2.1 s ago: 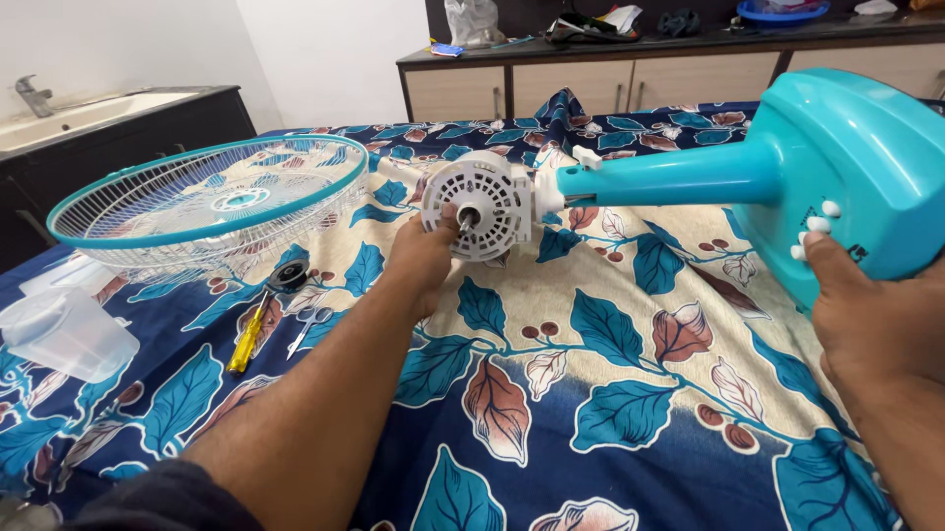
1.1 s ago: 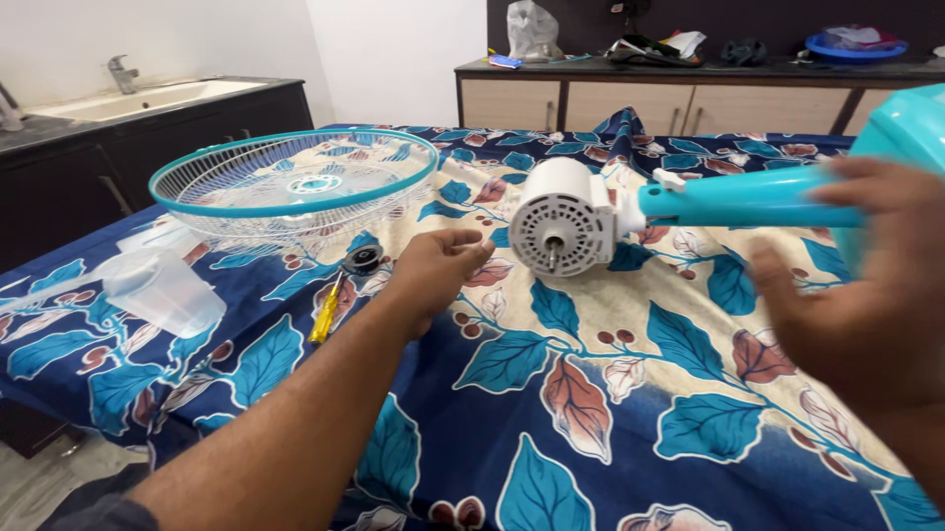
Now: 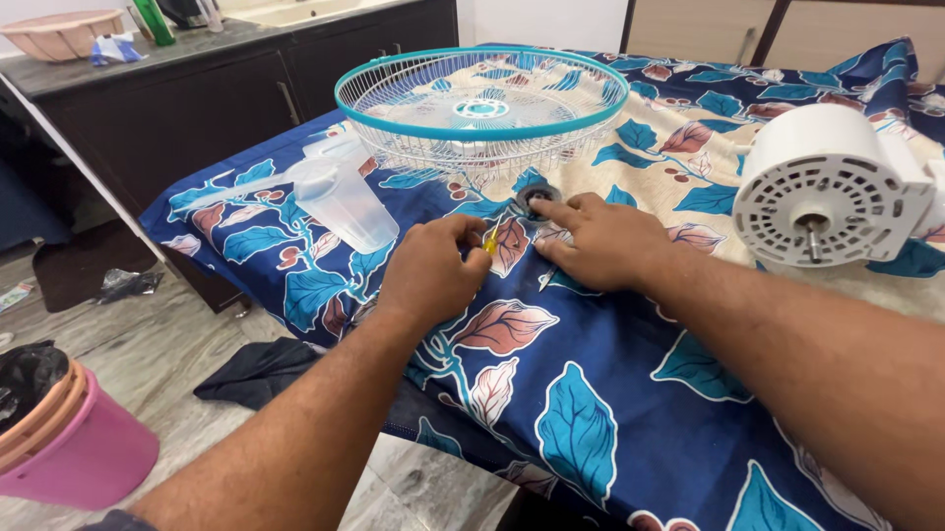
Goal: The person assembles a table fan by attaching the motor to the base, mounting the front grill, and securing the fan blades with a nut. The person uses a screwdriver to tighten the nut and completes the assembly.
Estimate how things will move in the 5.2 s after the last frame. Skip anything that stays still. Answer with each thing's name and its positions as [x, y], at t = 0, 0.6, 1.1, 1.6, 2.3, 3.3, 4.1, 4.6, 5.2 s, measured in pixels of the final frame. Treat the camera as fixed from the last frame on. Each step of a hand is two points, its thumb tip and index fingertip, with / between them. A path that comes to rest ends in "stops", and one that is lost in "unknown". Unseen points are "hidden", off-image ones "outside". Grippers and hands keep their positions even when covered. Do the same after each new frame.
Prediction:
teal fan stand with white motor: [842, 189] [842, 189] [842, 189] [842, 189] [842, 189] [842, 189] [842, 189] outside outside
translucent three-blade fan propeller: [320, 176] [320, 176] [320, 176] [320, 176] [320, 176] [201, 155] outside outside outside
black round blade cap: [536, 198] [589, 200] [600, 204] [602, 208] [606, 214] stops
left hand: [482, 246]/[483, 225] [506, 243]/[503, 228] [525, 224]/[514, 220] [546, 176]/[555, 200] [537, 242]/[534, 231] [292, 205]/[216, 183] [921, 364]/[804, 198] [829, 191]/[833, 218] [917, 21]/[909, 51]
right hand: [547, 247]/[545, 205] [587, 210]/[593, 211] [587, 215]/[597, 205] [583, 194]/[578, 167] [590, 272]/[598, 267] [581, 271]/[592, 276] [933, 249]/[917, 197] outside outside

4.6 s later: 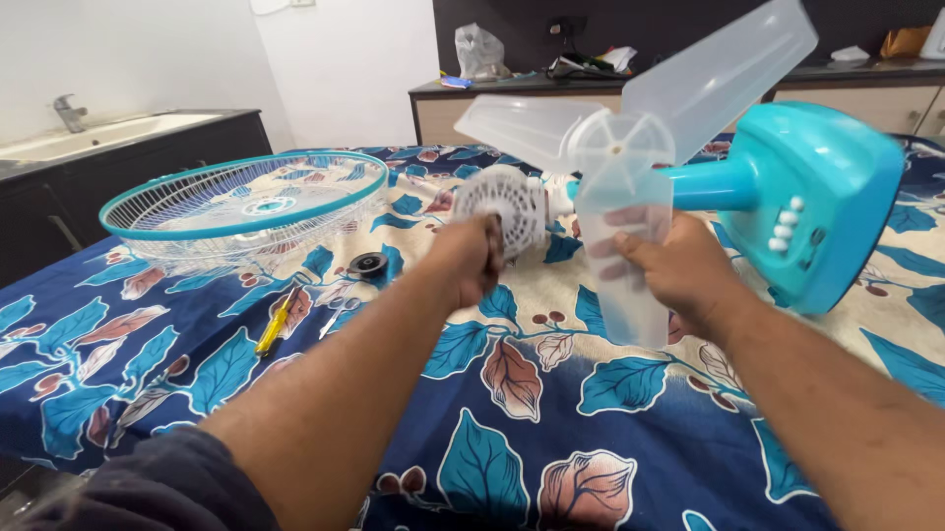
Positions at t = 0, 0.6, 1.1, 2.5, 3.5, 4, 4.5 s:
teal fan stand with white motor: [701, 187] [690, 166] [685, 165] [315, 192] stops
translucent three-blade fan propeller: [619, 150] [616, 126] [625, 96] [71, 337] [76, 322] stops
white wire grill with teal rim: [258, 204] [258, 204] [258, 204] [258, 204] [281, 201] [267, 156] [314, 135]
left hand: [492, 215]/[493, 230] [493, 117]/[502, 132] [508, 142]/[494, 139] outside/[29, 381] [117, 379]/[81, 373] [209, 236]/[210, 253] [239, 234]/[239, 241]
right hand: [620, 238]/[609, 223] [608, 200]/[595, 190] [599, 144]/[595, 136] [239, 330]/[231, 300] [338, 174]/[352, 191] [380, 144]/[381, 157] [414, 93]/[405, 120]

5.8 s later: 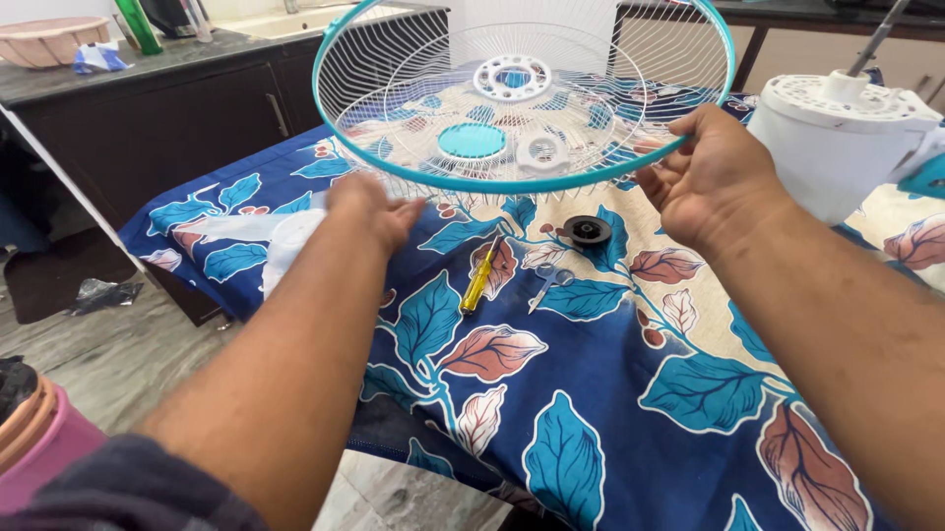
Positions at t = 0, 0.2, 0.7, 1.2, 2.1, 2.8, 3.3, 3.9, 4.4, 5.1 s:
white wire grill with teal rim: [514, 80] [518, 87] [610, 86] [746, 31] outside outside outside [901, 92] outside [926, 96]
white plastic ring nut: [543, 150] [543, 150] [627, 179] [697, 14] [610, 97] [596, 100] hidden hidden hidden hidden
left hand: [364, 181]/[372, 185] [274, 119]/[273, 122] [620, 215]/[636, 154] [726, 81]/outside outside/[621, 54] [612, 1]/[593, 80] [689, 44]/[631, 102] [617, 42]/[582, 99] [652, 56]/[613, 94] [577, 22]/[568, 78]
right hand: [680, 118]/[688, 135] [690, 134]/[688, 141] [821, 134]/[809, 139] outside outside outside outside outside outside outside

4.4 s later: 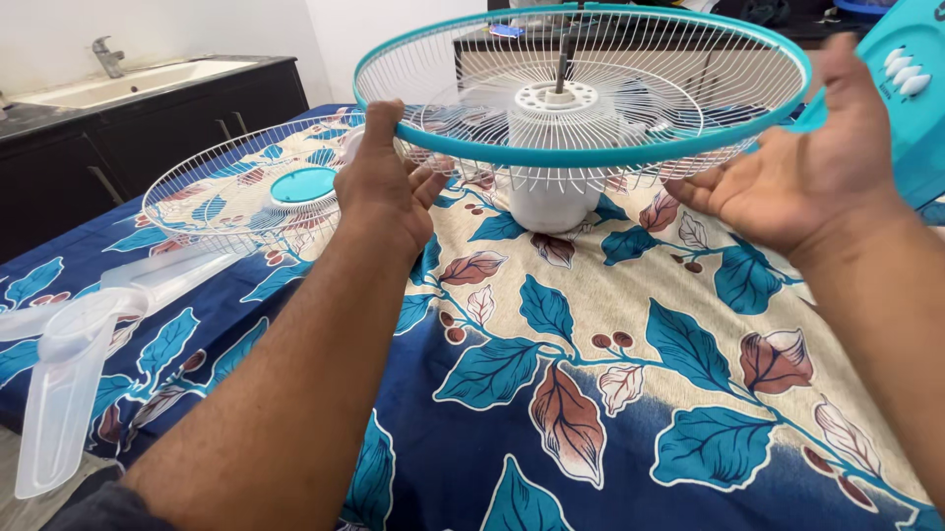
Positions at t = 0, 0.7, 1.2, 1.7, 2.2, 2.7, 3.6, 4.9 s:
teal fan stand with white motor: [746, 148] [746, 148] [746, 148] [746, 148] [746, 148] [746, 148] [746, 148] [811, 205]
white wire grill with teal rim: [561, 99] [566, 108] [568, 105] [573, 109] [581, 105] [581, 105] [571, 111] [587, 212]
white plastic ring nut: hidden hidden hidden hidden [526, 284] [647, 279] [755, 120] [669, 229]
left hand: [394, 98]/[396, 130] [340, 75]/[365, 119] [362, 74]/[378, 112] [353, 82]/[376, 131] [495, 255]/[524, 277] [637, 201]/[609, 260] [586, 214]/[519, 211] [560, 188]/[571, 195]
right hand: [836, 32]/[698, 73] [717, 124]/[682, 140] [802, 102]/[727, 118] [842, 83]/[771, 125] [616, 289]/[601, 256] [624, 334]/[641, 226] [725, 139]/[755, 108] [687, 188]/[663, 234]

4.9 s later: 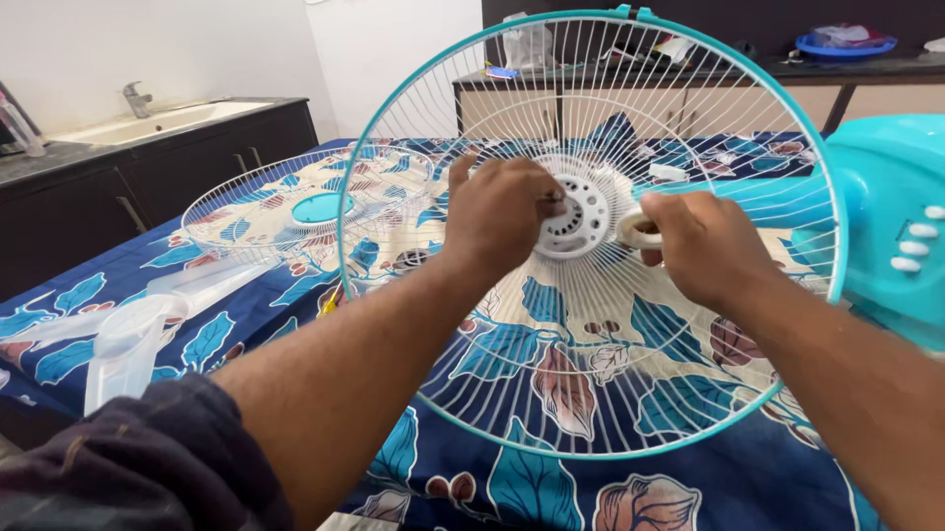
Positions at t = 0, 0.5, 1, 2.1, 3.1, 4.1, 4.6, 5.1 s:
teal fan stand with white motor: [738, 202] [754, 181] [703, 185] [742, 182] [748, 168] [722, 171] [725, 172] [717, 178]
white wire grill with teal rim: [573, 218] [574, 160] [571, 148] [573, 167] [571, 166] [567, 164] stops
white plastic ring nut: [639, 230] [610, 180] [620, 145] [584, 162] [587, 153] [561, 151] stops
left hand: [549, 198]/[558, 204] [576, 127]/[557, 133] [577, 168]/[565, 127] [567, 163]/[556, 158] [563, 174]/[563, 152] [574, 213]/[537, 100] [544, 167]/[549, 145] [420, 114]/[388, 80]
right hand: [650, 195]/[636, 236] [590, 228]/[628, 164] [602, 196]/[640, 172] [552, 213]/[589, 141] [561, 204]/[594, 144] [549, 186]/[585, 146] [552, 178]/[577, 148] [545, 179]/[575, 149]

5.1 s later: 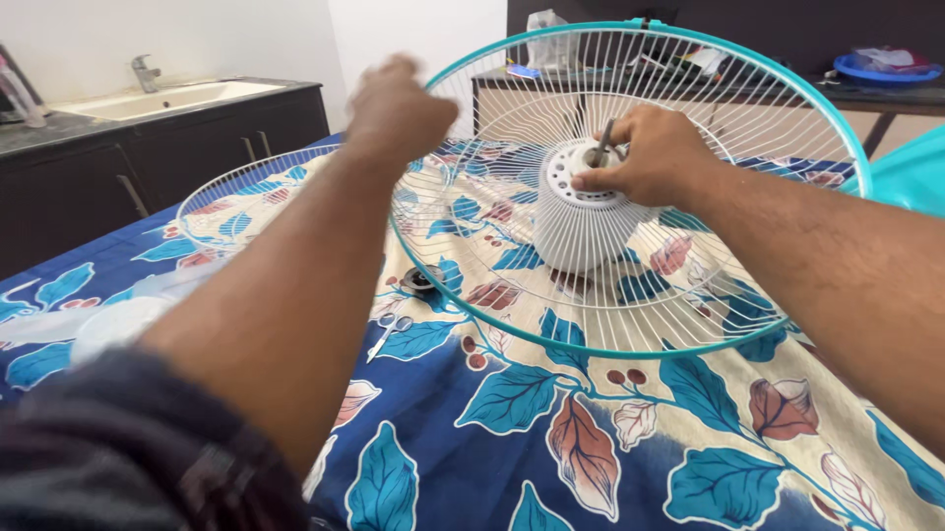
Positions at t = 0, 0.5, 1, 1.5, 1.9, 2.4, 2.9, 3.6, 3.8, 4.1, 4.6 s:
teal fan stand with white motor: [768, 207] [774, 204] [791, 226] [774, 228] [776, 231] [768, 230] [775, 231] [783, 226] [777, 227] stops
white wire grill with teal rim: [594, 173] [589, 174] [591, 184] [594, 192] [593, 192] [591, 197] [592, 193] stops
white plastic ring nut: [598, 159] [598, 162] [599, 175] [602, 186] stops
left hand: [444, 114]/[411, 74] [404, 172]/[409, 176] [399, 191]/[388, 179] [398, 205]/[399, 192] [398, 194]/[414, 211] [395, 198]/[405, 210] [393, 203]/[401, 209] [395, 204]/[407, 210] [394, 208]/[403, 210] [394, 208]/[402, 210] [394, 208]/[395, 205]
right hand: [574, 192]/[607, 161] [581, 196]/[603, 149] [583, 202]/[620, 166] [582, 217]/[629, 196] [579, 222]/[618, 173] [564, 220]/[608, 179] [576, 225]/[621, 185] [580, 213]/[620, 180] [570, 213]/[631, 193] [574, 210]/[612, 170] [581, 211]/[618, 177]

